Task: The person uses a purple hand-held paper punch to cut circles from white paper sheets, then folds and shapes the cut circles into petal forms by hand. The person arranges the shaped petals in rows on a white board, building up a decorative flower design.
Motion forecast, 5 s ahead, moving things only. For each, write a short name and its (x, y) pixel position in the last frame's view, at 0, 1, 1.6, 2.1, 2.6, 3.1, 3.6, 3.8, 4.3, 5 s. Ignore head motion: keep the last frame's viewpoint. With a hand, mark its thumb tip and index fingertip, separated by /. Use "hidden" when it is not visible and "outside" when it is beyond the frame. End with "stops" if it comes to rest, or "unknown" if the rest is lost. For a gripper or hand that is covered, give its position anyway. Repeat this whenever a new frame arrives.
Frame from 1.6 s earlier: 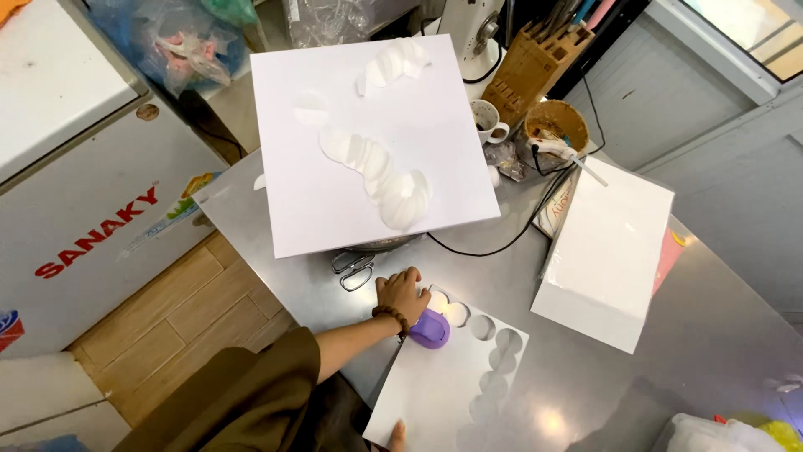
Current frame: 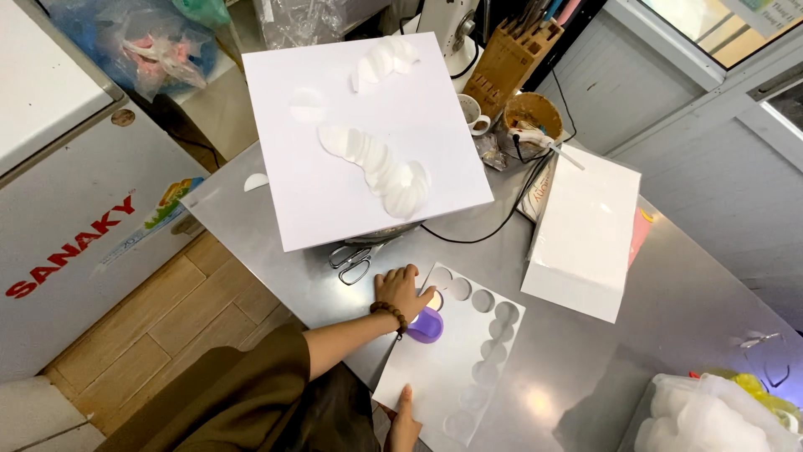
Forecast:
purple paper punch: (423, 324) (412, 329) (416, 331) (410, 338) stops
white paper sheet with punched holes: (452, 355) (452, 339) (453, 335) (455, 325) (459, 336) (460, 339) (466, 343) (465, 342) (468, 347) (484, 347)
left hand: (429, 291)/(413, 276) (422, 293)/(405, 287) (423, 300)/(409, 291) (427, 300)/(419, 300) (428, 300)/(420, 304) (428, 302)/(416, 291) (422, 303)/(415, 291) (422, 302)/(417, 291) (410, 298)/(415, 291) (417, 305)/(408, 301)
right hand: (409, 383)/(410, 383) (409, 371)/(408, 366) (412, 367)/(411, 364) (417, 359)/(401, 369) (409, 374)/(403, 375) (403, 371)/(398, 369) (402, 371)/(392, 373) (402, 371)/(390, 376) (404, 373)/(393, 377) (452, 400)/(451, 403)

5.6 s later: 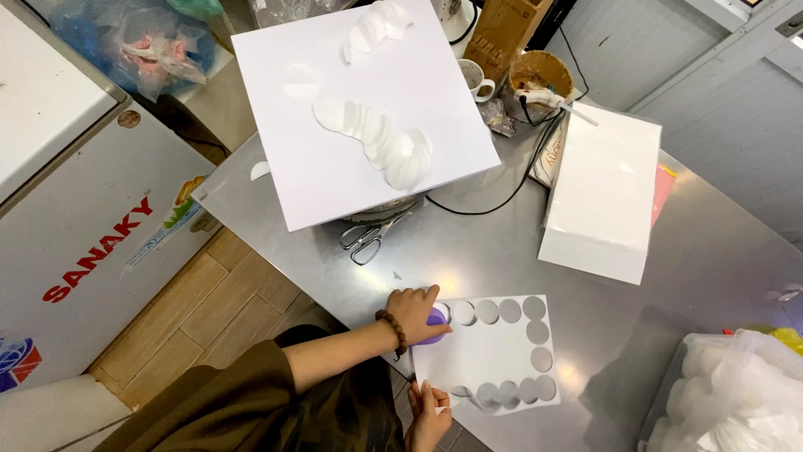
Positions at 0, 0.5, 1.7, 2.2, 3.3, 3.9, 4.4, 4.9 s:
purple paper punch: (427, 325) (428, 325) (417, 325) (407, 298) (414, 316) (387, 275) (337, 279) (343, 278)
white paper sheet with punched holes: (484, 353) (490, 358) (536, 358) stops
white paper circle: hidden hidden hidden hidden hidden (433, 326) (432, 341) (423, 355)
left hand: (448, 336)/(432, 295) (442, 329)/(426, 303) (416, 335)/(422, 303) (407, 286)/(406, 267) (407, 308)/(417, 286) (373, 262)/(383, 254) (382, 314)/(386, 284) (417, 346)/(423, 341)
right hand: (430, 382)/(430, 389) (431, 390)/(438, 399) (494, 393)/(480, 388) (455, 393)/(452, 397) (464, 311)/(441, 281) (472, 323)/(452, 291) (440, 346)/(443, 299) (441, 349)/(429, 313)

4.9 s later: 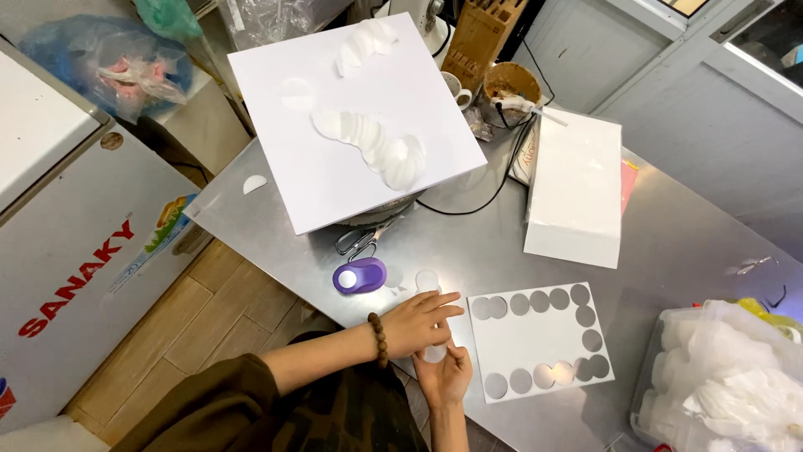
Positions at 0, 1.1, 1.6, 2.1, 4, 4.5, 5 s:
white paper circle: (434, 350) (460, 348) (463, 363) (466, 372) (384, 292) (327, 89) (345, 34)
left hand: (428, 342)/(434, 337) (449, 381)/(456, 340) (453, 385)/(458, 362) (457, 405)/(450, 371) (410, 291)/(390, 291) (329, 92)/(325, 87) (343, 62)/(342, 46)
right hand: (451, 344)/(435, 311) (466, 338)/(455, 337) (474, 364)/(454, 337) (486, 376)/(465, 345) unknown

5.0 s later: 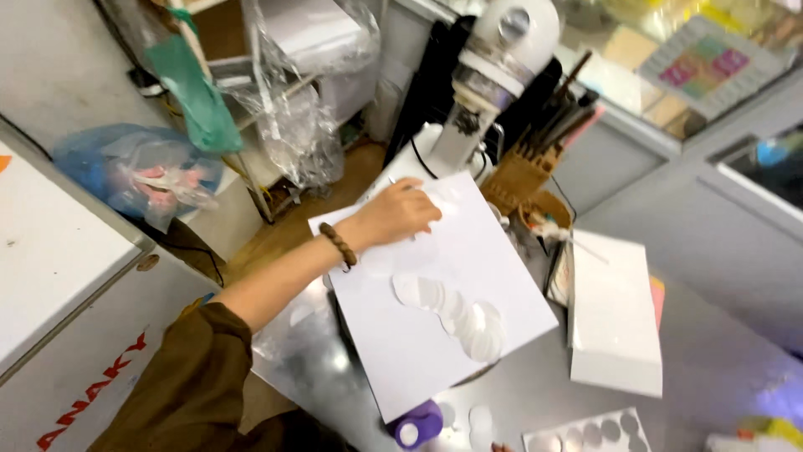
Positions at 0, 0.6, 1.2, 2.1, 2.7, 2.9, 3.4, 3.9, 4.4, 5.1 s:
white paper circle: hidden (480, 451) (481, 436) outside outside outside outside outside outside outside
left hand: (429, 231)/(432, 220) (448, 451)/(456, 451) (477, 442)/(479, 408) outside outside outside/(501, 440) outside outside outside outside
right hand: (519, 441)/(522, 435) outside outside outside outside outside outside outside outside outside

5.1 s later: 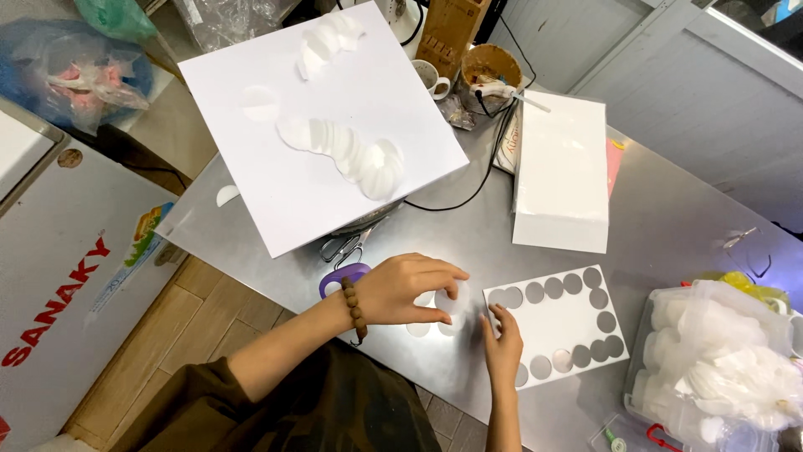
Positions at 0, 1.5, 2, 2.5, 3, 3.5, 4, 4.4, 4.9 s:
white paper circle: (450, 298) (480, 328) (470, 360) (470, 357) (478, 348) (475, 324) (464, 332) (470, 324) (455, 286)
left hand: (447, 324)/(445, 299) (466, 338)/(457, 330) (460, 379)/(448, 364) (457, 388)/(453, 360) (465, 365)/(470, 351) (465, 329)/(449, 320) (462, 329)/(448, 313) (459, 321)/(433, 316) (420, 288)/(391, 292)
right hand: (483, 316)/(492, 305) (505, 328)/(473, 313) (501, 372)/(455, 323) (502, 376)/(460, 320) (501, 370)/(469, 336) (473, 331)/(476, 321) (476, 331)/(471, 333) (468, 327)/(458, 324) (448, 303)/(437, 308)

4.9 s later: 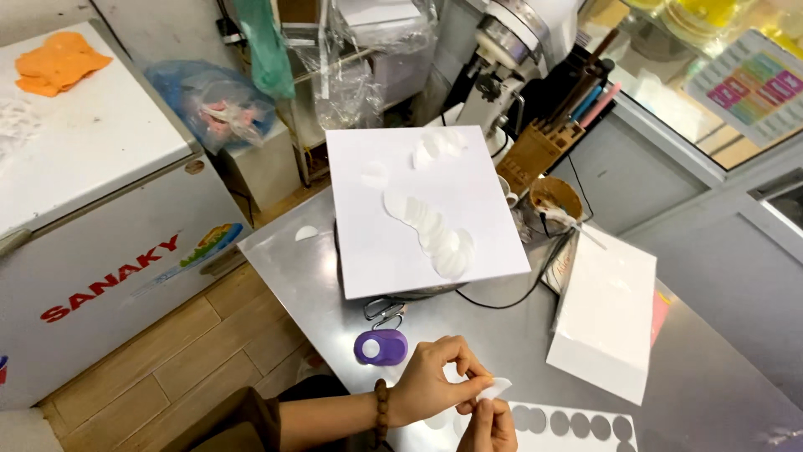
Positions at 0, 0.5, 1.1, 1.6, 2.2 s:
white paper circle: (493, 388) (401, 217) (383, 213) stops
white paper circle: hidden (441, 423) (467, 426) (469, 432) (441, 426)
white paper circle: (452, 372) (452, 372) (452, 372) (453, 386) (468, 356)
left hand: (484, 378)/(456, 372) (409, 219)/(408, 216) (450, 404)/(453, 395) (438, 399)/(463, 374) (475, 357)/(479, 350)
right hand: (487, 404)/(474, 405) (465, 408)/(471, 399) (464, 439)/(486, 428) (460, 432)/(480, 429) (431, 434)/(454, 415)

